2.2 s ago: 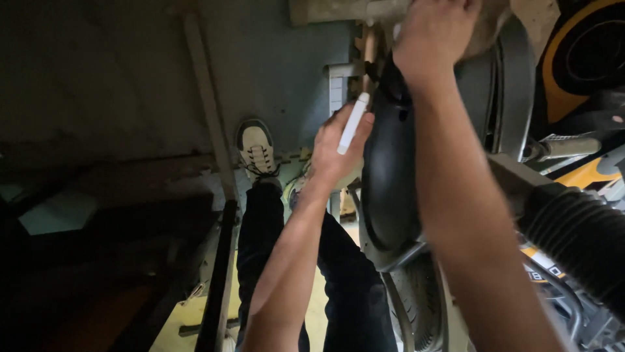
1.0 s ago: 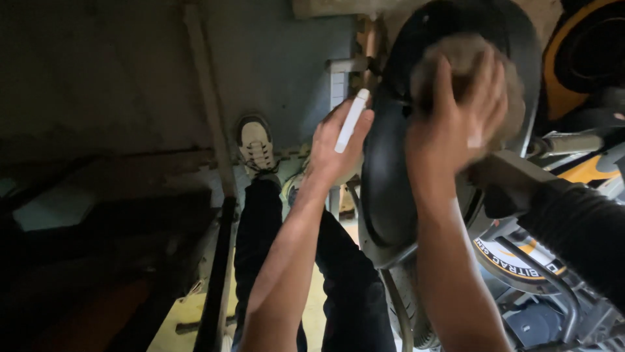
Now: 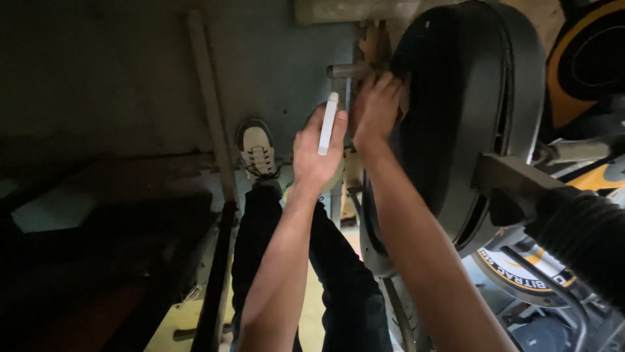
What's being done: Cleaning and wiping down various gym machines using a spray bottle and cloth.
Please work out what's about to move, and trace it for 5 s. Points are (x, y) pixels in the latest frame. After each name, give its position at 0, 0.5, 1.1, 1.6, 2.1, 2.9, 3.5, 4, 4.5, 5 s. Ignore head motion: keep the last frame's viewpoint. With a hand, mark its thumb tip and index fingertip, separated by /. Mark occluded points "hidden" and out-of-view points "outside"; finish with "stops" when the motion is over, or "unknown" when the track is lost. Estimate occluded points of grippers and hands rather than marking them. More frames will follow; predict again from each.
white spray bottle: (327, 145) (326, 143) (331, 150) (339, 156) (370, 168) (303, 158) (311, 161) (310, 163) (313, 164) (313, 185)
grey-brown cleaning cloth: (387, 90) (351, 108) (349, 96) (348, 89) (364, 82) (409, 63) (411, 54) (401, 53) (388, 139) (393, 141)
left hand: (342, 114)/(334, 105) (341, 113)/(334, 104) (347, 124)/(342, 114) (356, 134)/(347, 120) (397, 150)/(390, 144) (320, 124)/(318, 110) (333, 134)/(331, 123) (333, 138)/(329, 127) (335, 141)/(334, 125) (326, 159)/(329, 147)
right hand: (369, 94)/(377, 78) (333, 119)/(346, 103) (341, 139)/(349, 127) (349, 114)/(343, 113) (373, 162)/(360, 151) (373, 78)/(379, 69) (380, 92)/(390, 76) (369, 85)/(387, 55) (360, 175)/(370, 140) (365, 168)/(367, 139)

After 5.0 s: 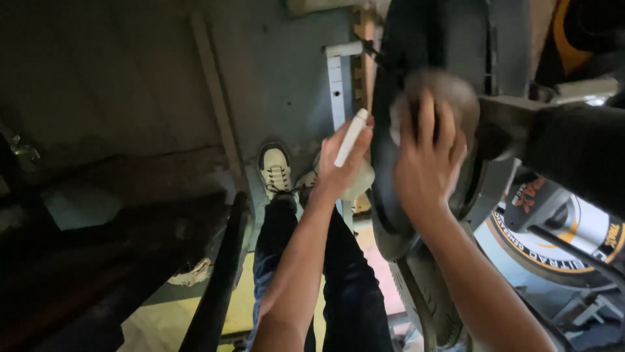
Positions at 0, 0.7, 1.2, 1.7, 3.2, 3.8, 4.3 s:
white spray bottle: (353, 159) (339, 161) (337, 153) (342, 153) (345, 158) (350, 161) (353, 160)
grey-brown cleaning cloth: (437, 106) (387, 70) (377, 108) (382, 81) (421, 66) (404, 88) (386, 125)
left hand: (367, 131)/(367, 121) (353, 136)/(351, 129) (351, 128)/(347, 120) (356, 127)/(352, 118) (364, 132)/(362, 122) (368, 136)/(366, 124) (372, 138)/(368, 126)
right hand: (407, 137)/(409, 106) (375, 111)/(382, 86) (369, 82)/(381, 63) (362, 123)/(371, 100) (415, 131)/(421, 108) (393, 131)/(397, 101) (375, 149)/(377, 127)

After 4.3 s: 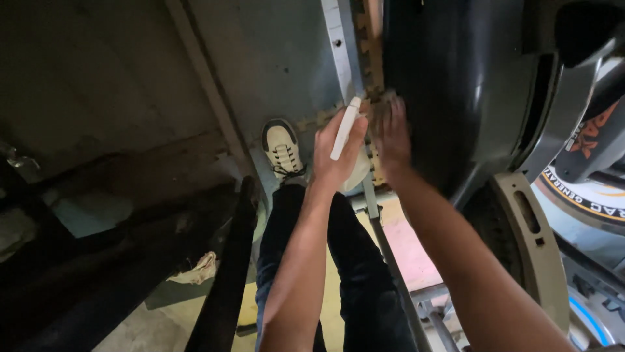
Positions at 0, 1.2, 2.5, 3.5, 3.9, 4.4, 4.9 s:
white spray bottle: (347, 151) (350, 184) (365, 176) outside outside outside hidden
grey-brown cleaning cloth: (389, 104) (395, 116) (405, 87) (463, 177) (515, 166) (613, 144) outside
left hand: (364, 122)/(360, 108) (375, 161)/(372, 152) (385, 136)/(386, 130) outside outside outside unknown
right hand: (380, 133)/(379, 107) (390, 150)/(393, 123) (390, 116)/(391, 77) (473, 177)/(493, 153) (444, 180)/(480, 157) (473, 186)/(509, 160) outside

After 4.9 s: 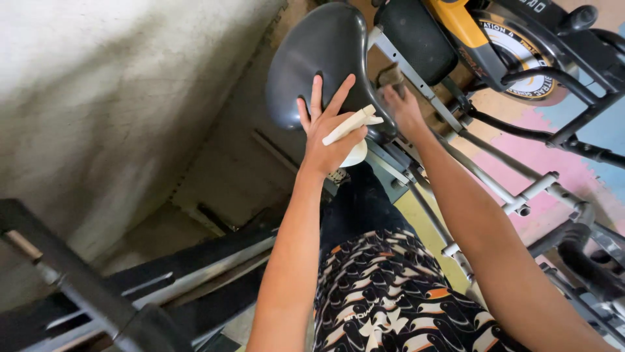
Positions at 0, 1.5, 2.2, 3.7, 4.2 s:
white spray bottle: (352, 140) (283, 120) (287, 124) (273, 170) (271, 163)
grey-brown cleaning cloth: (392, 78) (353, 84) (348, 83) (329, 117) (323, 120)
grey elliptical bike with black saddle: (395, 147) (366, 172) (372, 172) (362, 197) (355, 202)
left hand: (364, 132)/(366, 127) (277, 79)/(272, 64) (272, 85)/(267, 72) (252, 134)/(242, 116) (247, 128)/(238, 114)
right hand: (385, 92)/(385, 90) (345, 97)/(354, 100) (342, 96)/(349, 89) (325, 132)/(331, 119) (315, 132)/(323, 124)

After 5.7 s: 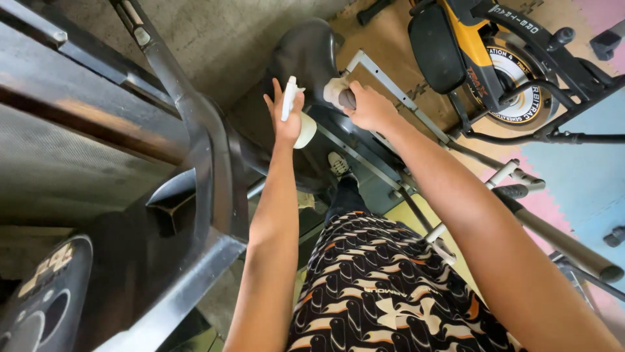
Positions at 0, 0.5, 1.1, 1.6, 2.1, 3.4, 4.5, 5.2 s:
white spray bottle: (299, 119) (344, 138) (410, 193) (464, 189) (450, 202) (544, 182) (513, 174) (483, 189)
grey-brown cleaning cloth: (340, 95) (372, 108) (468, 154) (496, 182) (541, 166) (530, 107) (486, 131) (467, 136)
grey elliptical bike with black saddle: (366, 135) (366, 135) (366, 135) (366, 135) (366, 135) (521, 45) (479, 63) (469, 83)
left hand: (302, 95)/(299, 85) (356, 116)/(348, 101) (432, 177)/(425, 161) (493, 174)/(482, 157) (458, 175)/(451, 172) (550, 150)/(538, 149) (530, 141)/(509, 143) (481, 160)/(468, 162)
right hand: (345, 110)/(354, 90) (381, 122)/(384, 99) (465, 171)/(468, 152) (497, 198)/(499, 182) (535, 172)/(523, 172) (526, 102)/(513, 109) (493, 108)/(473, 119) (452, 130)/(449, 132)

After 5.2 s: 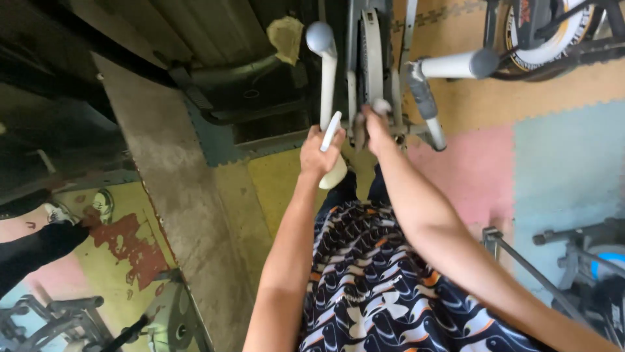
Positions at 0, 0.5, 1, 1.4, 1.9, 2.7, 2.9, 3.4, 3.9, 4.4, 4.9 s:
white spray bottle: (332, 158) (317, 159) (318, 163) (354, 171) (416, 172) (431, 171) (426, 167) (414, 172) (424, 170) (420, 175) (414, 170)
grey-brown cleaning cloth: (369, 119) (355, 115) (373, 135) (408, 143) (454, 108) (361, 124) (359, 133) (346, 94) (375, 160) (369, 134) (372, 126)
grey elliptical bike with black saddle: (371, 54) (340, 57) (336, 69) stops
left hand: (342, 132)/(337, 130) (319, 133)/(314, 132) (319, 146)/(318, 132) (355, 157)/(355, 138) (426, 156)/(406, 141) (418, 150)/(406, 156) (411, 151)/(395, 154) (400, 154)/(390, 158) (416, 155)/(402, 157) (415, 161)/(397, 161) (413, 156)/(401, 154)
right hand: (359, 105)/(359, 107) (346, 117)/(351, 107) (362, 131)/(368, 131) (408, 146)/(402, 147) (456, 111)/(445, 102) (380, 149)/(362, 147) (365, 140)/(350, 137) (345, 100)/(342, 94) (376, 153)/(372, 158) (365, 143)/(362, 137) (385, 142)/(373, 130)

